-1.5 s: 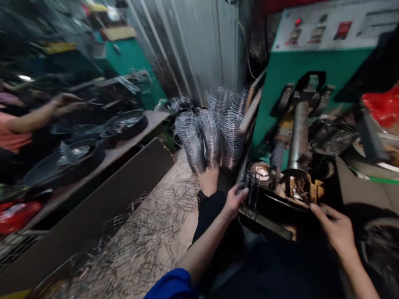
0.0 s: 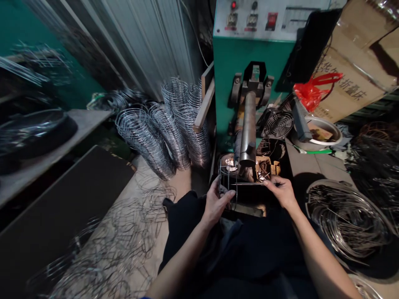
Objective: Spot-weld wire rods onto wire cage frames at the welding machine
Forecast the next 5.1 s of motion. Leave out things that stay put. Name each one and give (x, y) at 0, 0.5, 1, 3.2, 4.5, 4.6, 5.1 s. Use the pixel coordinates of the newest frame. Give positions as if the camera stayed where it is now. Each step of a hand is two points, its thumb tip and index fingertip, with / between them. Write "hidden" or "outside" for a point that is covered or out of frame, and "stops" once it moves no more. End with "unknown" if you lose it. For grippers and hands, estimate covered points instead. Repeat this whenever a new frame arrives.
curved wire rod: hidden hidden hidden (346, 216) (252, 183) (252, 181) (253, 179)
left hand: (234, 190)/(220, 174) (237, 186)/(223, 170) (238, 182)/(225, 167) (238, 187)/(227, 174) (235, 198)/(223, 183) stops
right hand: (264, 181)/(278, 190) (266, 177)/(279, 186) (267, 174)/(280, 183) (339, 214)/(340, 218) (267, 181)/(280, 192) (267, 180)/(281, 190) (267, 178)/(282, 187)

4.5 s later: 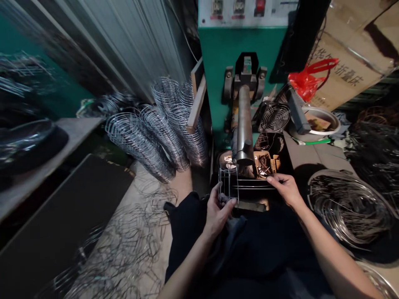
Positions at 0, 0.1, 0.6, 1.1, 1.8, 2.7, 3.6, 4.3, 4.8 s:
wire cage frame: (242, 186) (242, 185) (242, 183) (242, 182) (237, 223) (242, 186) (243, 182) (243, 183) (242, 179)
left hand: (236, 199)/(222, 183) (236, 198)/(222, 183) (237, 196)/(224, 181) (236, 191)/(224, 178) (205, 214)/(208, 190) (233, 206)/(221, 186) (235, 199)/(224, 181) (237, 197)/(224, 181) (236, 191)/(223, 175)
right hand: (267, 178)/(281, 187) (268, 177)/(282, 186) (268, 174)/(284, 182) (266, 171)/(280, 180) (263, 219)/(258, 209) (266, 175)/(279, 183) (265, 170)/(279, 177) (262, 176)/(268, 185) (260, 171)/(267, 179)

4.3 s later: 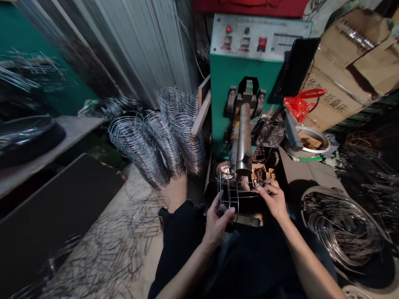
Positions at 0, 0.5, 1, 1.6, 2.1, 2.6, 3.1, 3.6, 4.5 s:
wire cage frame: (240, 194) (239, 189) (239, 186) (245, 217) (237, 264) (240, 256) (243, 249) (244, 249) (245, 253)
left hand: (233, 207)/(221, 190) (233, 200)/(221, 184) (233, 195)/(221, 180) (229, 239)/(227, 221) (231, 212)/(235, 209) (229, 201)/(231, 199) (226, 189)/(227, 193) stops
right hand: (258, 188)/(264, 197) (256, 182)/(263, 191) (256, 178)/(262, 187) (285, 207)/(282, 196) (248, 216)/(245, 210) (250, 207)/(249, 201) (252, 192)/(247, 192) (251, 189)/(247, 191) (251, 189)/(246, 188)

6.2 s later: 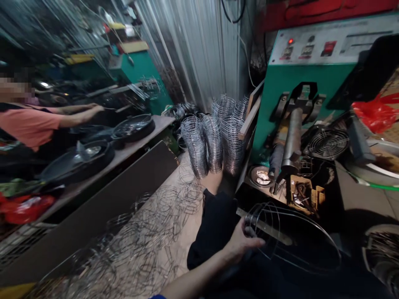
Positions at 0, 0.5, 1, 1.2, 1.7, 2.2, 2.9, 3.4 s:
wire cage frame: (284, 235) (262, 249) (262, 200) (264, 198) (265, 196) (262, 191) (261, 187) (261, 182)
curved wire rod: hidden hidden (359, 234) (283, 193) (276, 189) (274, 184) (274, 183) (273, 180)
left hand: (265, 244)/(254, 224) (242, 268)/(236, 248) (259, 222)/(249, 213) (258, 219)/(249, 211) (261, 216)/(251, 209) (258, 212)/(249, 204) (257, 207)/(248, 202) (256, 198)/(247, 193)

